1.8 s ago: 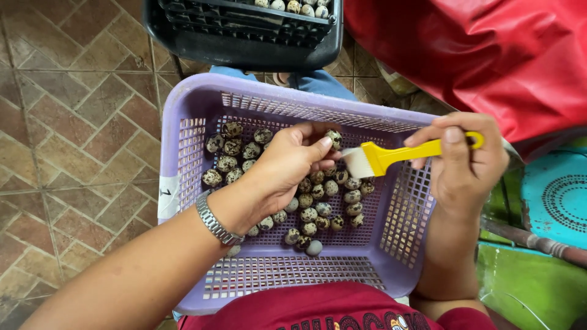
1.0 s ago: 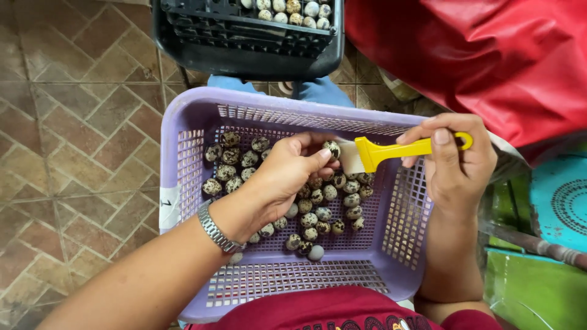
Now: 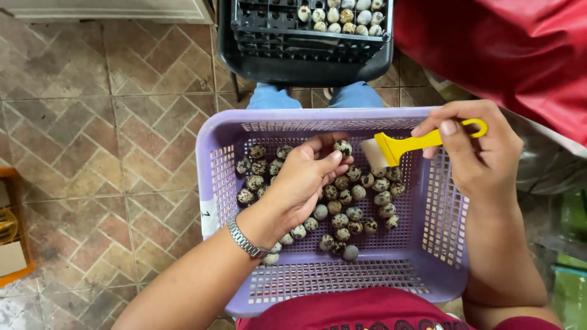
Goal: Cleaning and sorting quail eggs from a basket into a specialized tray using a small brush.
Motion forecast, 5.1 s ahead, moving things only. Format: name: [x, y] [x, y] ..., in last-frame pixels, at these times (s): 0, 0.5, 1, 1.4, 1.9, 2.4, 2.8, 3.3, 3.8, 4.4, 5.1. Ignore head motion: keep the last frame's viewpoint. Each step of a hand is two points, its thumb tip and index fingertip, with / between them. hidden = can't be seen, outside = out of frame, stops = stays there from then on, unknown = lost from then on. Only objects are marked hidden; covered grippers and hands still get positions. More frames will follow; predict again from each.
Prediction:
yellow brush with white bristles: [415, 143] [426, 150] [428, 140] [439, 141] [431, 152] [452, 136] [443, 140] [447, 140] [431, 153] [430, 150] [443, 148]
speckled quail egg: [343, 148] [357, 151] [355, 149] [357, 150] [362, 160] [363, 155] [364, 155] [363, 156] [361, 158] [364, 156] [360, 153]
left hand: [341, 154]/[348, 138] [355, 153]/[366, 139] [355, 156]/[357, 139] [354, 157]/[361, 139] [363, 166]/[378, 148] [364, 167]/[370, 144] [366, 164]/[370, 143] [368, 169]/[370, 150] [365, 170]/[371, 147] [362, 168]/[370, 146] [363, 165]/[368, 142]
right hand: [445, 119]/[436, 116] [464, 141]/[461, 130] [462, 129]/[458, 118] [478, 126]/[479, 114] [474, 137]/[460, 128] [518, 124]/[495, 109] [497, 118]/[478, 109] [522, 133]/[492, 122] [490, 151]/[460, 148] [483, 144]/[462, 142] [513, 145]/[482, 142]

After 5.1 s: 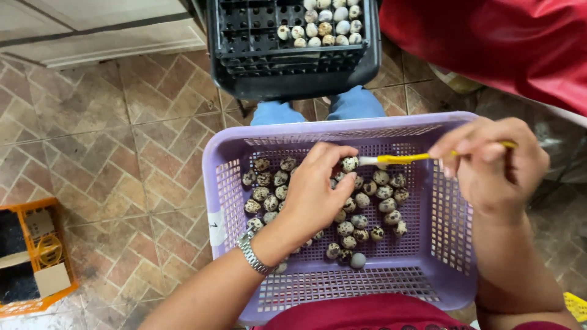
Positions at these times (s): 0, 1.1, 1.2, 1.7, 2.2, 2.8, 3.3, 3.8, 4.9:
yellow brush with white bristles: [424, 156] [432, 149] [439, 151] [417, 161] [414, 158] [423, 153] [429, 151] [430, 149] [437, 140]
left hand: [353, 175]/[356, 152] [354, 170]/[357, 148] [356, 174]/[360, 153] [361, 176]/[366, 157] [363, 172]/[368, 153] [354, 160]/[362, 149] [358, 167]/[365, 152] [356, 167]/[359, 149] [352, 165]/[358, 144]
right hand: [490, 148]/[464, 147] [494, 116]/[476, 120] [512, 125]/[490, 128] [453, 149]/[451, 138] [442, 140]/[441, 132] [448, 128]/[443, 123] [472, 131]/[470, 123] [485, 130]/[480, 119] [484, 122]/[481, 112]

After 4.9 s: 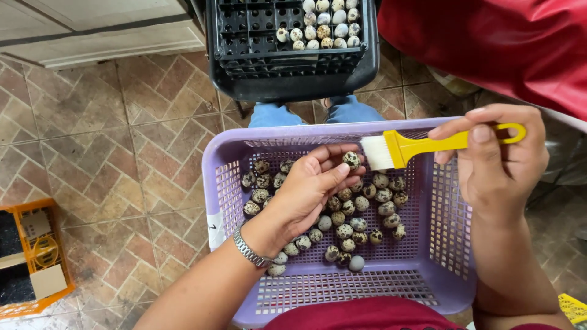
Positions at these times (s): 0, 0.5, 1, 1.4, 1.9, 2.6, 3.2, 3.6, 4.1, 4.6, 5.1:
yellow brush with white bristles: [433, 145] [421, 156] [439, 144] [429, 151] [416, 159] [421, 148] [440, 149] [416, 152] [414, 145] [410, 160] [424, 154]
right hand: [480, 127]/[477, 117] [463, 139]/[457, 128] [486, 123]/[483, 117] [474, 136]/[474, 127] [454, 143]/[451, 134] [457, 130]/[456, 122] [484, 125]/[485, 120] [449, 136]/[448, 127] [448, 127]/[448, 119] [449, 145]/[445, 139] [469, 148]/[462, 135]

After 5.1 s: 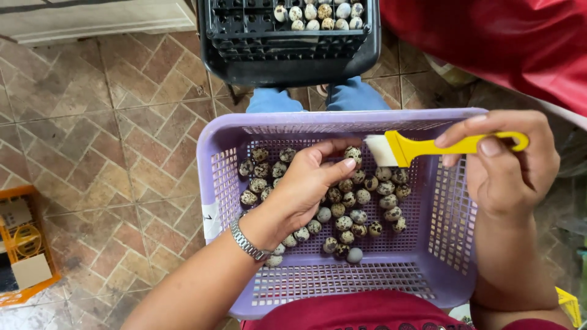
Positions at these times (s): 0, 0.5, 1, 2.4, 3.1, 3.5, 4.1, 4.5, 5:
yellow brush with white bristles: [436, 147] [436, 151] [431, 134] [441, 139] [446, 154] [450, 149] [464, 131] [432, 141] [445, 131]
left hand: [356, 165]/[362, 141] [349, 165]/[359, 143] [359, 169]/[362, 146] [356, 164]/[359, 142] [362, 166]/[375, 144] [366, 169]/[372, 144] [361, 163]/[369, 139] [357, 162]/[358, 140] [361, 165]/[364, 143]
right hand: [485, 141]/[478, 127] [496, 136]/[484, 126] [492, 137]/[484, 125] [500, 129]/[494, 120] [488, 126]/[474, 123] [546, 132]/[529, 131] [555, 113]/[549, 97] [500, 123]/[491, 118] [525, 117]/[519, 106]

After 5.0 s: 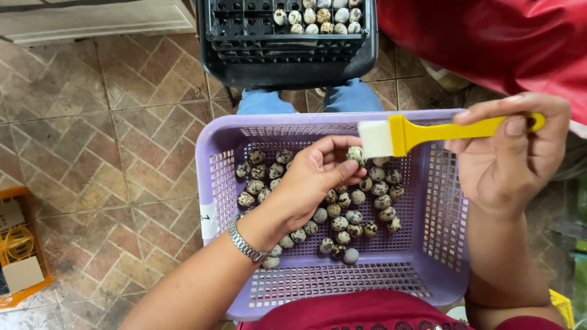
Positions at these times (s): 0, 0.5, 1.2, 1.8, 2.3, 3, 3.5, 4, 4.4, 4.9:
yellow brush with white bristles: [438, 132] [440, 155] [426, 153] [442, 145] [452, 138] [432, 146] [415, 147] [423, 142] [422, 142] [423, 134]
speckled quail egg: [356, 155] [357, 155] [355, 158] [357, 159] [351, 153] [353, 157] [350, 156] [348, 155] [345, 152] [342, 153]
left hand: [358, 165]/[361, 144] [360, 165]/[359, 142] [362, 172]/[365, 147] [361, 168]/[363, 146] [356, 163]/[359, 142] [357, 168]/[361, 145] [354, 168]/[361, 146] [349, 164]/[353, 141] [345, 160]/[351, 141] [350, 165]/[352, 140]
right hand: [515, 118]/[509, 108] [490, 118]/[478, 115] [480, 132]/[470, 127] [528, 129]/[518, 120] [518, 115]/[512, 104] [468, 115]/[464, 109] [459, 122]/[457, 115] [481, 118]/[477, 105] [461, 113]/[458, 111] [478, 120]/[465, 108]

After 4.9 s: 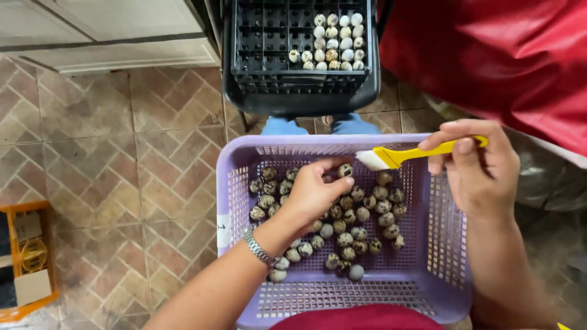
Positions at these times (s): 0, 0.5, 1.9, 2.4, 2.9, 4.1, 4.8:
yellow brush with white bristles: [415, 153] [399, 168] [405, 156] [411, 163] [420, 157] [390, 178] [388, 170]
speckled quail egg: [345, 171] [347, 172] [357, 178] [349, 176] [342, 174] stops
left hand: [352, 181]/[354, 160] [352, 181]/[354, 161] [367, 188]/[367, 176] [353, 204]/[355, 201] [347, 184]/[347, 169] [336, 186]/[344, 166] [337, 181]/[341, 168]
right hand: [461, 141]/[450, 131] [438, 167]/[424, 169] [429, 148]/[416, 146] [438, 140]/[435, 124] [476, 153]/[454, 150] [440, 182]/[424, 182] [430, 176]/[415, 172]

